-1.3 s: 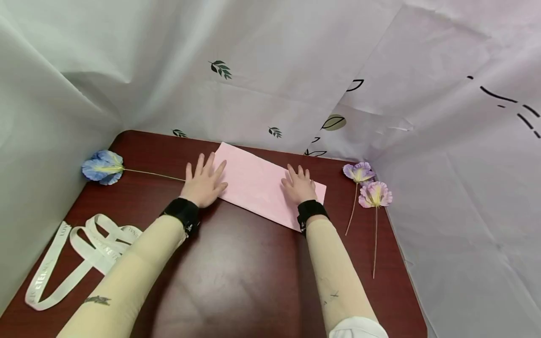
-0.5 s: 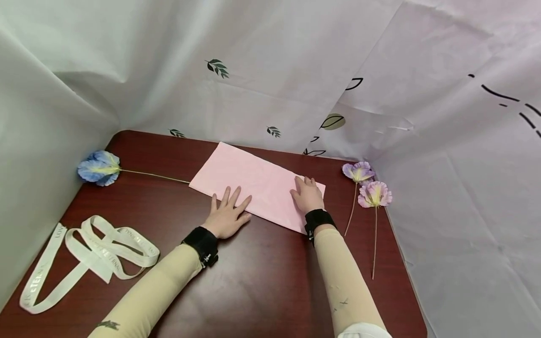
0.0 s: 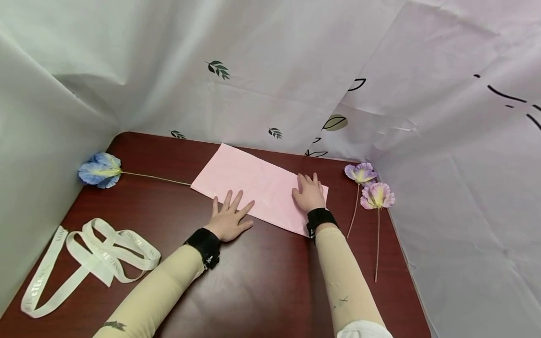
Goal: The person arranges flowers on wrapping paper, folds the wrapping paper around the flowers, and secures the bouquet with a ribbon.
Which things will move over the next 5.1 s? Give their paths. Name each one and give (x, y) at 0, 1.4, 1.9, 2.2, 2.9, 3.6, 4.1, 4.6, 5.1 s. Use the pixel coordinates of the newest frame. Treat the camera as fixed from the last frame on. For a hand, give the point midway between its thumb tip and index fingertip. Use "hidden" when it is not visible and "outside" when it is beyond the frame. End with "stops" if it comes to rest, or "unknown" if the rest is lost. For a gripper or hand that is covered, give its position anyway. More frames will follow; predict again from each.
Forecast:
pink and blue wrapping paper: (260, 187) (258, 185) (259, 187) (259, 186) (260, 188) (263, 193) (259, 196) (260, 204) (267, 207)
left hand: (253, 213) (253, 214) (253, 213) (255, 211) (279, 173) (261, 198) (249, 216) (251, 224) (255, 216)
right hand: (298, 182) (305, 177) (307, 173) (308, 170) (300, 182) (333, 168) (293, 203) (298, 207) (310, 206)

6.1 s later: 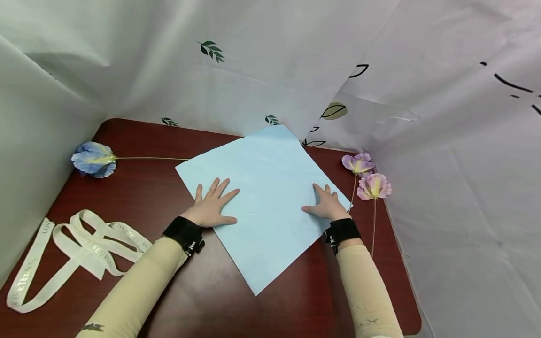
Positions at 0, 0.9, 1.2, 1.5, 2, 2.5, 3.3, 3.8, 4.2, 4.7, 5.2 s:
pink and blue wrapping paper: (265, 195) (266, 198) (266, 197) (261, 195) (261, 193) (261, 190) (262, 190) (260, 186) stops
left hand: (237, 206) (218, 181) (217, 179) (211, 176) (233, 188) (235, 191) (237, 190) (237, 187) (243, 192) (244, 194) unknown
right hand: (311, 196) (311, 198) (311, 198) (309, 196) (308, 194) (310, 190) (304, 186) (277, 171) unknown

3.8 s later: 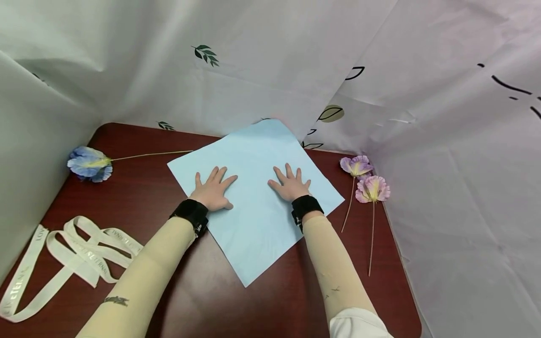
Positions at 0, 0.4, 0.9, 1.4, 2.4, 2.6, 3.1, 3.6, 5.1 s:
pink flower with stem: (373, 199) (373, 199) (373, 199) (373, 199) (372, 200) (373, 197) (348, 169) (287, 151) (266, 151)

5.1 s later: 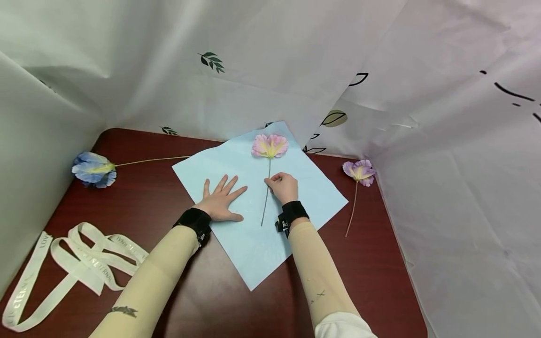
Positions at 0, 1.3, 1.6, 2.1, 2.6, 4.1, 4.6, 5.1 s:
right hand: (269, 181) (269, 182) (269, 182) (265, 191) (268, 187) (282, 199) stops

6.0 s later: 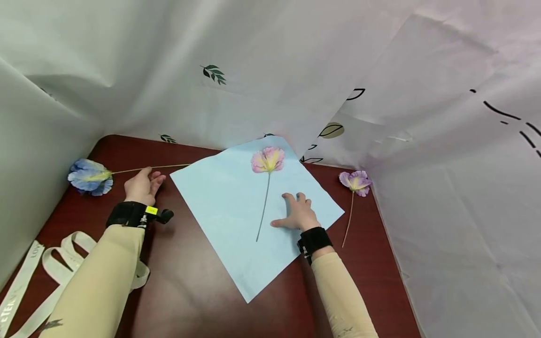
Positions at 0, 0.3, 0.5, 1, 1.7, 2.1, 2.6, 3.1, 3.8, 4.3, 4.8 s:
blue flower with stem: (106, 175) (106, 174) (106, 174) (90, 156) (94, 109) (172, 127) (240, 148) (260, 161) (265, 162) (264, 168) (264, 168)
left hand: (147, 167) (140, 164) (139, 163) (128, 152) (130, 135) (183, 152) (237, 176) (256, 185) (262, 183) stops

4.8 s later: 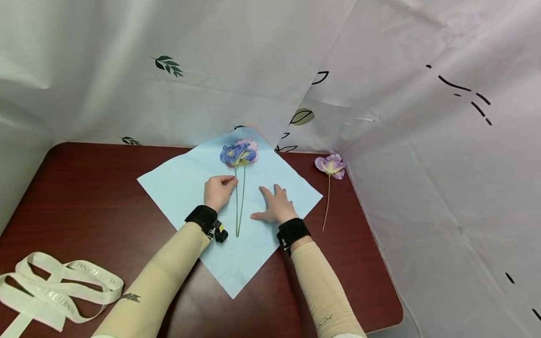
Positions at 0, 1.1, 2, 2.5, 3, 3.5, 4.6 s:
left hand: (236, 178) (213, 194) (213, 200) stops

